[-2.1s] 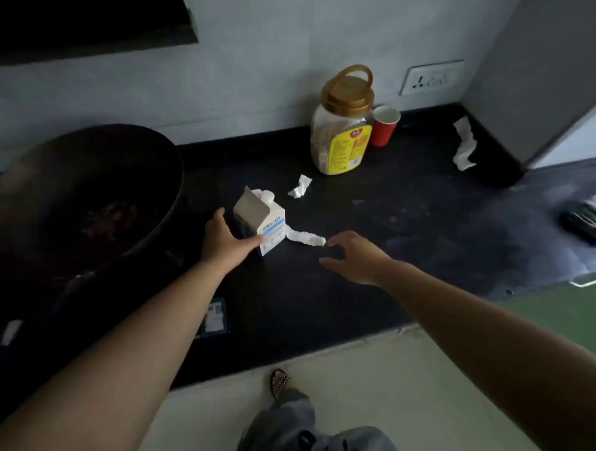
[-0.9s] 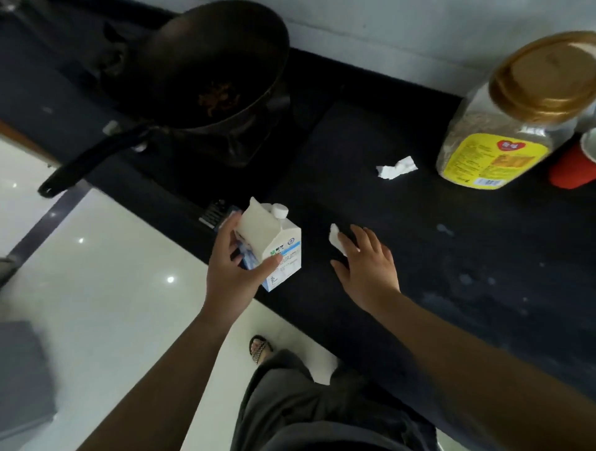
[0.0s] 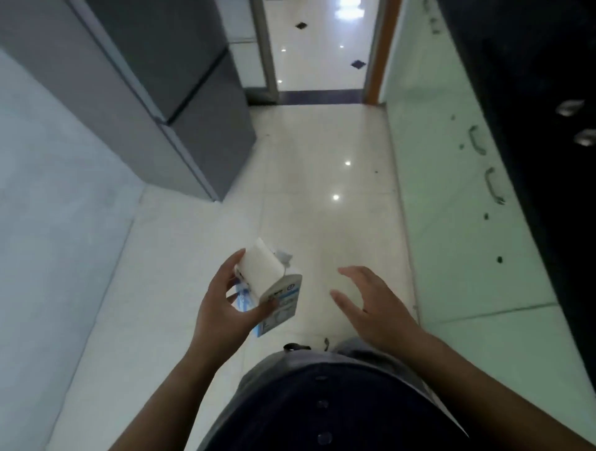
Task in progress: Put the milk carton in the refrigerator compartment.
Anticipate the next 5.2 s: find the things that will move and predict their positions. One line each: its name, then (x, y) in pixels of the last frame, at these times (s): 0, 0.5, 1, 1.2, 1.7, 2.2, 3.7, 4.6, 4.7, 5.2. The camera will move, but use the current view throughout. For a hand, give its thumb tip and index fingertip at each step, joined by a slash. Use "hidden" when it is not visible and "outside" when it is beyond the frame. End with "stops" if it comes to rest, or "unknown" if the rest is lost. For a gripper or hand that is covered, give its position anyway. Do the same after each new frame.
white and blue milk carton: (270, 288) (133, 239) (41, 106) (3, 51) outside outside outside outside outside outside
gray upper refrigerator door: (158, 51) (158, 51) (158, 51) (158, 51) outside outside outside outside outside outside
left hand: (279, 303)/(247, 252) (139, 247)/(94, 220) (50, 110)/(1, 82) (15, 57)/outside outside outside outside outside outside outside
right hand: (331, 289)/(335, 265) (186, 204)/(194, 194) (85, 52)/(96, 48) outside outside outside outside outside outside outside

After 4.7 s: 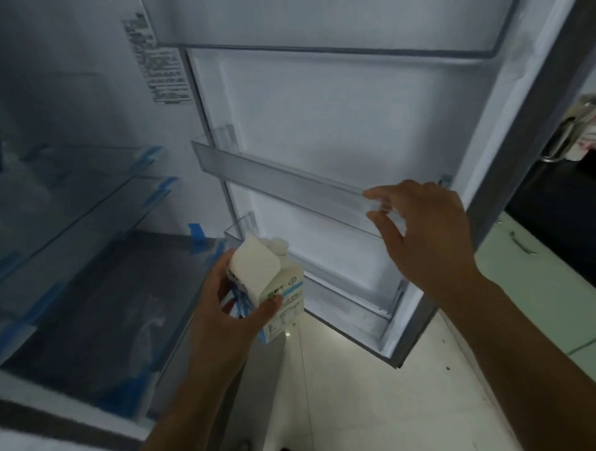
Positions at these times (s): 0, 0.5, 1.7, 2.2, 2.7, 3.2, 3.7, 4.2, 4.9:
white and blue milk carton: (267, 287) (250, 230) outside outside outside stops
gray upper refrigerator door: (349, 158) (360, 127) (249, 180) (249, 180) (249, 180) (249, 180) (249, 180) (249, 180) (344, 105)
left hand: (275, 307)/(247, 258) (253, 236)/(232, 199) (12, 190)/outside outside outside (40, 237)/outside (125, 227)/(92, 205) (303, 161)/(300, 127) (390, 178)/(382, 143)
right hand: (373, 211)/(371, 196) (295, 160)/(300, 143) (76, 205)/(72, 197) (79, 207)/(73, 197) (79, 204)/(69, 195) (104, 201)/(104, 192) (208, 150)/(209, 131) (373, 150)/(377, 126) (436, 190)/(428, 150)

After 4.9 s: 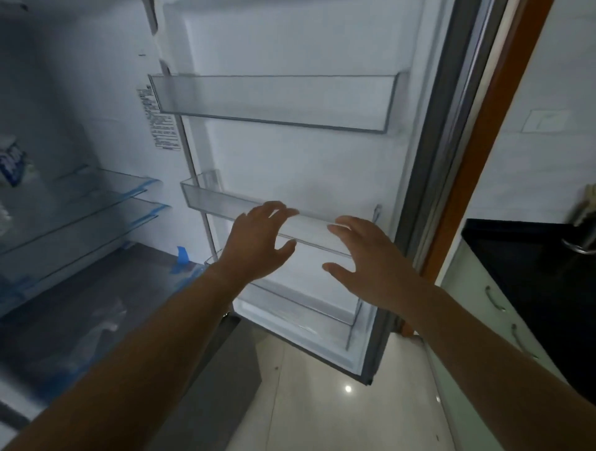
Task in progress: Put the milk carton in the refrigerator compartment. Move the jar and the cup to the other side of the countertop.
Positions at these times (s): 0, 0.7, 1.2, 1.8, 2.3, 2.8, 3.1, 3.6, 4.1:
gray upper refrigerator door: (303, 167) (307, 197) (269, 217) (99, 224) (15, 195) (13, 221) (38, 284) stops
left hand: (295, 240)/(296, 208) (313, 283)/(300, 261) (193, 323)/(187, 284) outside outside outside outside outside unknown
right hand: (320, 260)/(326, 221) (388, 284)/(394, 250) (303, 315)/(327, 251) (42, 358)/(61, 283) outside outside (15, 362)/(9, 334) outside outside

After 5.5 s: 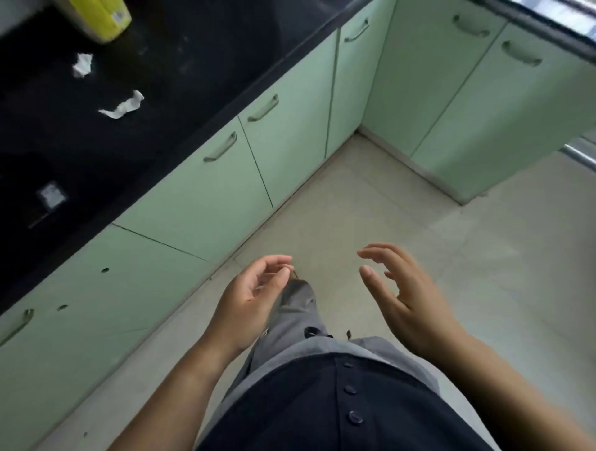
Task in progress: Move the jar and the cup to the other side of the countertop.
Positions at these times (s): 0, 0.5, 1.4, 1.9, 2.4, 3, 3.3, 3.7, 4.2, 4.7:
jar with gold lid and yellow label: (98, 17) (98, 17) (98, 17) (98, 14) (102, 13) (101, 13) (96, 12) (98, 1) (178, 37) (206, 90)
red paper cup: hidden outside outside outside outside outside outside outside outside (260, 51)
left hand: (289, 271)/(295, 261) (190, 72)/(201, 74) outside outside outside outside outside outside outside outside
right hand: (364, 269)/(354, 255) (249, 47)/(250, 60) outside outside outside outside outside outside outside outside

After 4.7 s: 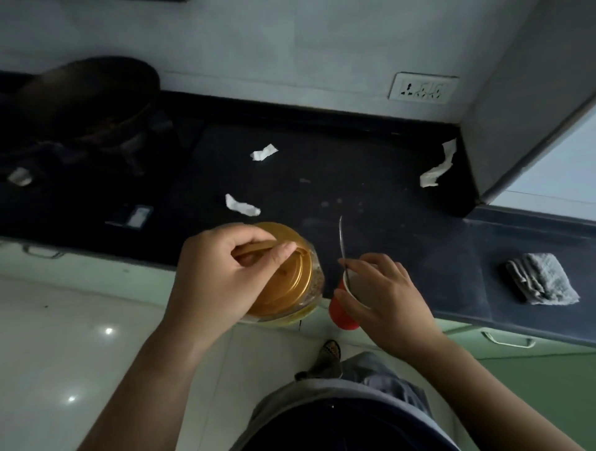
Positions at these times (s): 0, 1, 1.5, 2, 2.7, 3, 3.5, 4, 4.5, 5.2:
jar with gold lid and yellow label: (277, 277) outside outside outside outside outside outside outside outside outside
red paper cup: (346, 305) (1, 439) outside outside outside outside outside outside outside outside
metal spoon: (342, 246) (5, 368) outside outside outside outside outside outside outside outside
left hand: (299, 247)/(285, 247) outside outside outside outside outside outside outside outside outside
right hand: (339, 295)/(341, 257) (13, 422)/(30, 382) outside outside outside outside outside outside outside outside

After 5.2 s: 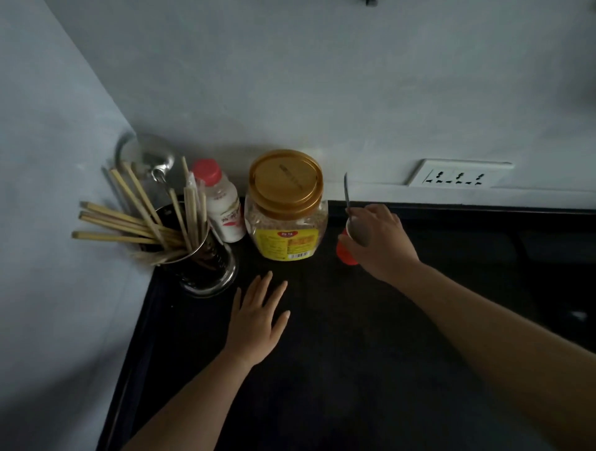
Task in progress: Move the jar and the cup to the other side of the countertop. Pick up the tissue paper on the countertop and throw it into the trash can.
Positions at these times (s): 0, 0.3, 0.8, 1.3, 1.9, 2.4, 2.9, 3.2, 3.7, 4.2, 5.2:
red paper cup: (350, 244) (338, 235) (340, 231) (345, 231) (345, 231) (345, 231) (345, 231) (345, 231) (345, 231) (345, 231) hidden
metal spoon: (347, 197) (333, 197) (329, 198) (331, 204) (344, 203) (200, 212) (153, 203) hidden hidden hidden hidden
left hand: (287, 311)/(284, 282) (283, 311)/(282, 283) (283, 312)/(282, 284) (281, 312)/(281, 284) (272, 314)/(272, 287) (222, 347)/(215, 317) (222, 350)/(213, 318) (222, 352)/(213, 320) (229, 351)/(219, 324) outside unknown
right hand: (340, 236)/(350, 205) (328, 232)/(337, 202) (326, 237)/(336, 204) (331, 214)/(335, 212) (339, 202)/(343, 204) (219, 224)/(216, 223) (148, 204)/(148, 201) (181, 237)/(183, 234) (241, 287)/(250, 254) outside unknown

